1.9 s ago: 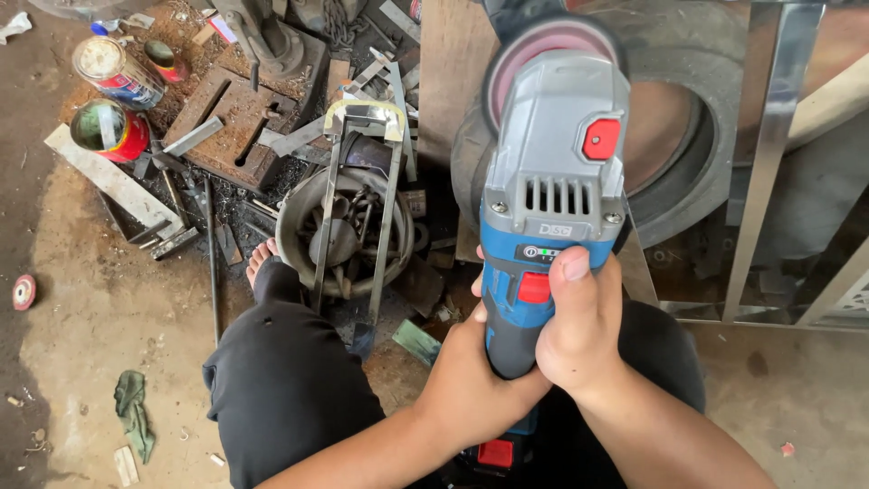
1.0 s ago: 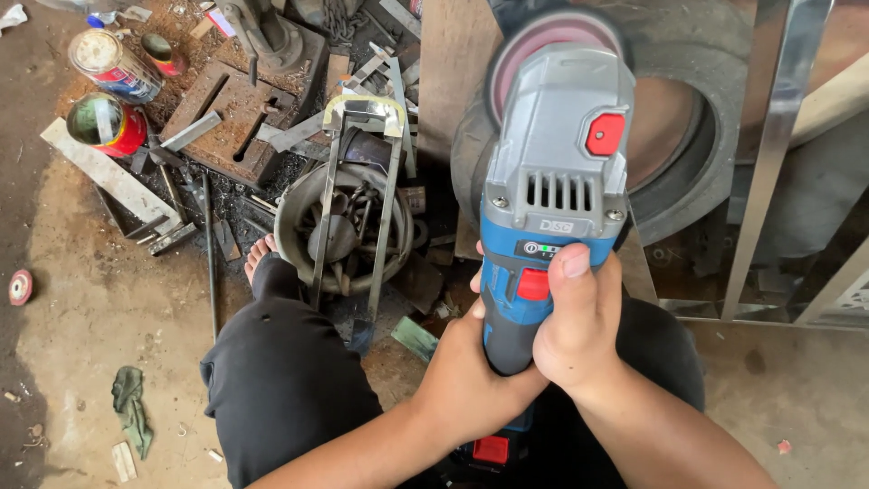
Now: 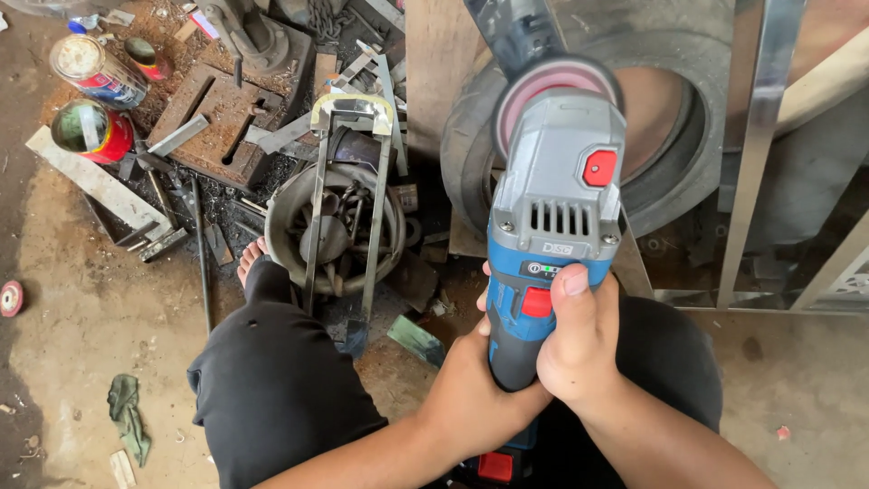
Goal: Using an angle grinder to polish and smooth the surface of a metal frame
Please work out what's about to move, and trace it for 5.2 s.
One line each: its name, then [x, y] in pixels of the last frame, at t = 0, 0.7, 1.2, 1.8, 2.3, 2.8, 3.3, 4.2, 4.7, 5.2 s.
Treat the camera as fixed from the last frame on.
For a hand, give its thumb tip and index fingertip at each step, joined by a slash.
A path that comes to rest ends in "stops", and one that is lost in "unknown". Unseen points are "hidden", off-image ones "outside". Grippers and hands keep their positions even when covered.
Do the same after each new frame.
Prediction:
blue and silver cordless angle grinder: [551, 249] [543, 228] [518, 218] [527, 217] [533, 227] [512, 217] [520, 225] [523, 231] [518, 219] [527, 218]
left hand: [550, 384]/[540, 329] [550, 368]/[541, 312] [540, 358]/[528, 308] [542, 359]/[528, 305] [537, 367]/[526, 313] [538, 352]/[522, 299] [544, 361]/[532, 310] [541, 367]/[528, 316] [539, 356]/[525, 301] [538, 360]/[527, 303]
right hand: [575, 272]/[517, 243] [565, 257]/[517, 226] [542, 246]/[486, 230] [552, 254]/[500, 217] [555, 253]/[494, 223] [528, 242]/[478, 224] [535, 253]/[487, 232] [540, 258]/[489, 228] [536, 248]/[480, 219] [552, 245]/[483, 218]

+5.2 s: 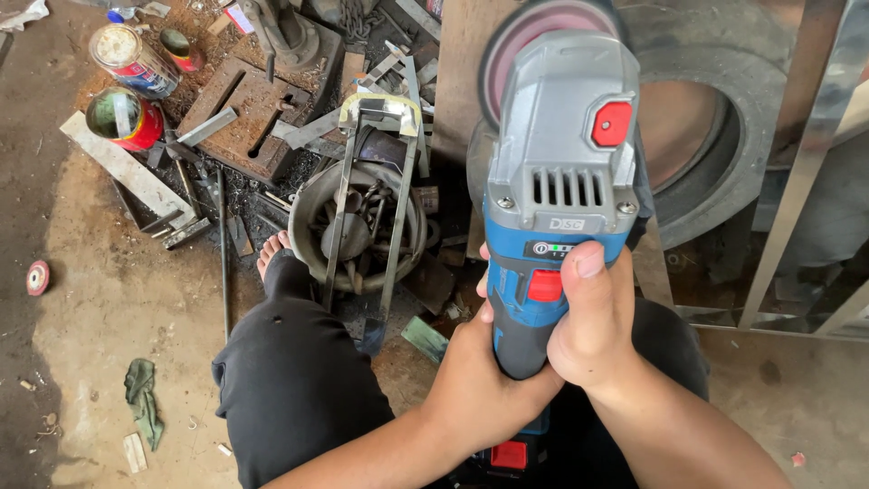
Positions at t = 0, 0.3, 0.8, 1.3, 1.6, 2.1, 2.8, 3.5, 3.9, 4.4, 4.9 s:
blue and silver cordless angle grinder: [558, 224] [560, 225] [564, 224] [564, 226] [548, 222] [560, 225] [566, 247] [560, 257] [574, 259] [576, 266] [582, 259]
left hand: [559, 368]/[550, 310] [560, 367]/[550, 310] [559, 368]/[549, 313] [557, 371]/[546, 317] [554, 365]/[544, 310] [556, 368]/[546, 314] [564, 383]/[556, 331] [561, 390]/[556, 344] [563, 394]/[550, 346] [567, 402]/[556, 349] [564, 396]/[556, 342]
right hand: [589, 253]/[513, 222] [586, 255]/[516, 224] [590, 253]/[518, 222] [589, 255]/[520, 222] [570, 251]/[510, 216] [585, 254]/[519, 218] [588, 272]/[528, 242] [581, 281]/[523, 252] [591, 284]/[546, 230] [589, 288]/[551, 247] [595, 283]/[552, 244]

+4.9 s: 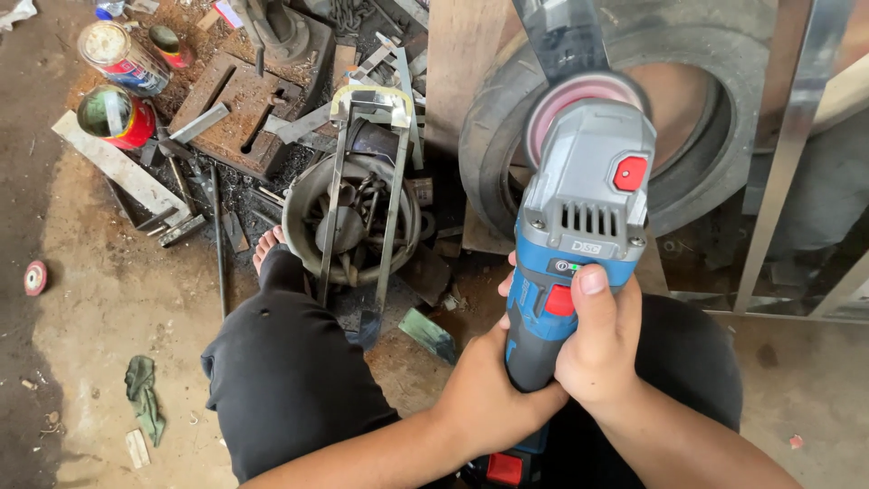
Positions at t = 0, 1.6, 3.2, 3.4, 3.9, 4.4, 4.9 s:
blue and silver cordless angle grinder: [576, 249] hidden hidden [607, 289] [555, 247] [563, 265] [543, 246]
left hand: [561, 386]/[553, 333] [467, 360]/[451, 357] [436, 359]/[427, 356] [431, 363]/[423, 359] [441, 340]/[468, 326] [443, 348]/[468, 306] [438, 328]/[452, 290]

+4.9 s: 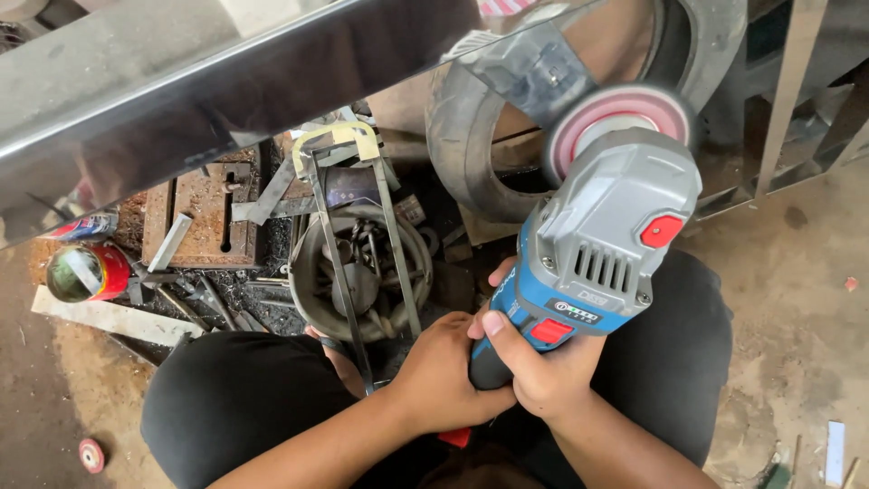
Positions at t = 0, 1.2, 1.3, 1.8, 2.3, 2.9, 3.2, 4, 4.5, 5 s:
blue and silver cordless angle grinder: [584, 272] [568, 272] [570, 272] [563, 274] [539, 271] [574, 273] [581, 279] [574, 266] [557, 264] [566, 261]
left hand: [510, 388]/[505, 342] [497, 384]/[486, 351] [497, 385]/[486, 351] [496, 381]/[488, 342] [489, 377]/[487, 338] [495, 379]/[476, 326] [504, 385]/[477, 321] [513, 382]/[495, 315] [509, 372]/[488, 310] [511, 374]/[493, 311]
right hand: [492, 321]/[534, 254] [479, 320]/[525, 254] [479, 320]/[527, 253] [471, 321]/[515, 255] [458, 325]/[493, 263] [500, 341]/[548, 242] [503, 343]/[545, 251] [495, 315]/[537, 253] [478, 318]/[522, 250] [489, 312]/[525, 253]

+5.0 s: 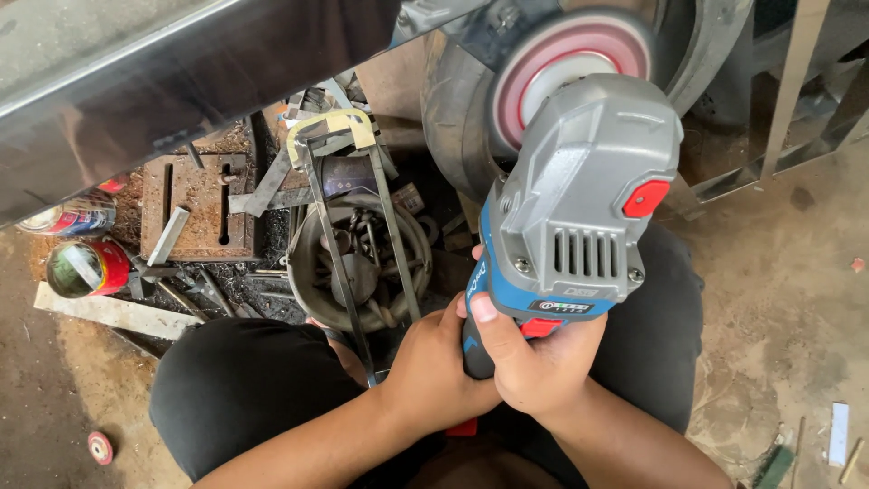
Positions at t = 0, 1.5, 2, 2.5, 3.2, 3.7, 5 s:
blue and silver cordless angle grinder: [562, 249] [582, 256] [579, 218] [571, 215] [577, 213] [569, 212] [547, 198]
left hand: [510, 366]/[489, 302] [486, 360]/[458, 293] [472, 325]/[447, 280] [466, 323]/[442, 273] [468, 329]/[444, 279] [464, 324]/[437, 273] [461, 315]/[430, 277]
right hand: [483, 305]/[519, 241] [541, 309]/[514, 225] [505, 243]/[539, 195] [498, 235]/[533, 189] [505, 236]/[535, 191] [495, 238]/[527, 186] [489, 233]/[508, 178]

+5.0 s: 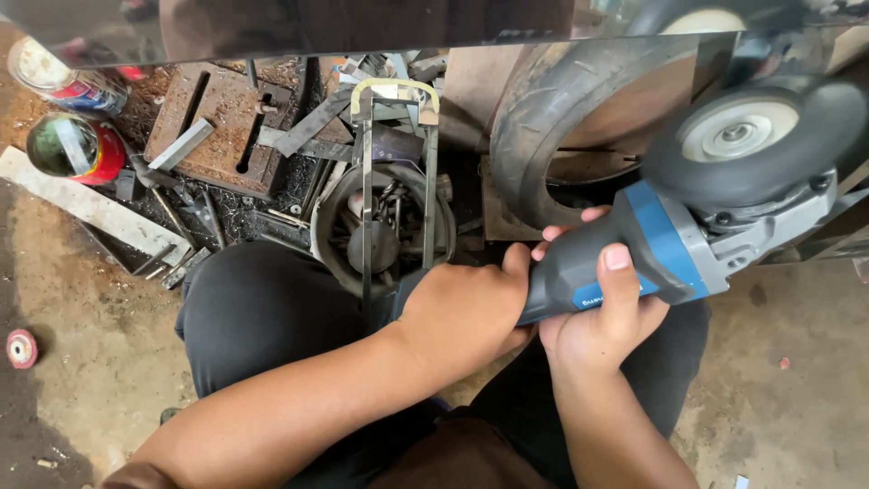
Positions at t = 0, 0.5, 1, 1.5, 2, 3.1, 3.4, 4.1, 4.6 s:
blue and silver cordless angle grinder: [665, 240] [702, 346] [680, 308] [660, 294] [658, 265] [655, 257] [661, 255] [664, 260] [685, 271]
left hand: [517, 319]/[501, 276] [533, 414]/[525, 365] [521, 423]/[534, 388] [549, 401]/[573, 331] [551, 391]/[574, 334] [555, 391]/[577, 328] [557, 390]/[579, 329] [557, 390]/[571, 341] [569, 394]/[587, 334]
right hand: [618, 257]/[635, 210] [670, 408]/[618, 291] [724, 431]/[608, 272] [689, 396]/[587, 262] [698, 373]/[563, 253] [703, 356]/[563, 245] [705, 359]/[564, 246] [703, 358]/[573, 250] [721, 370]/[590, 256]

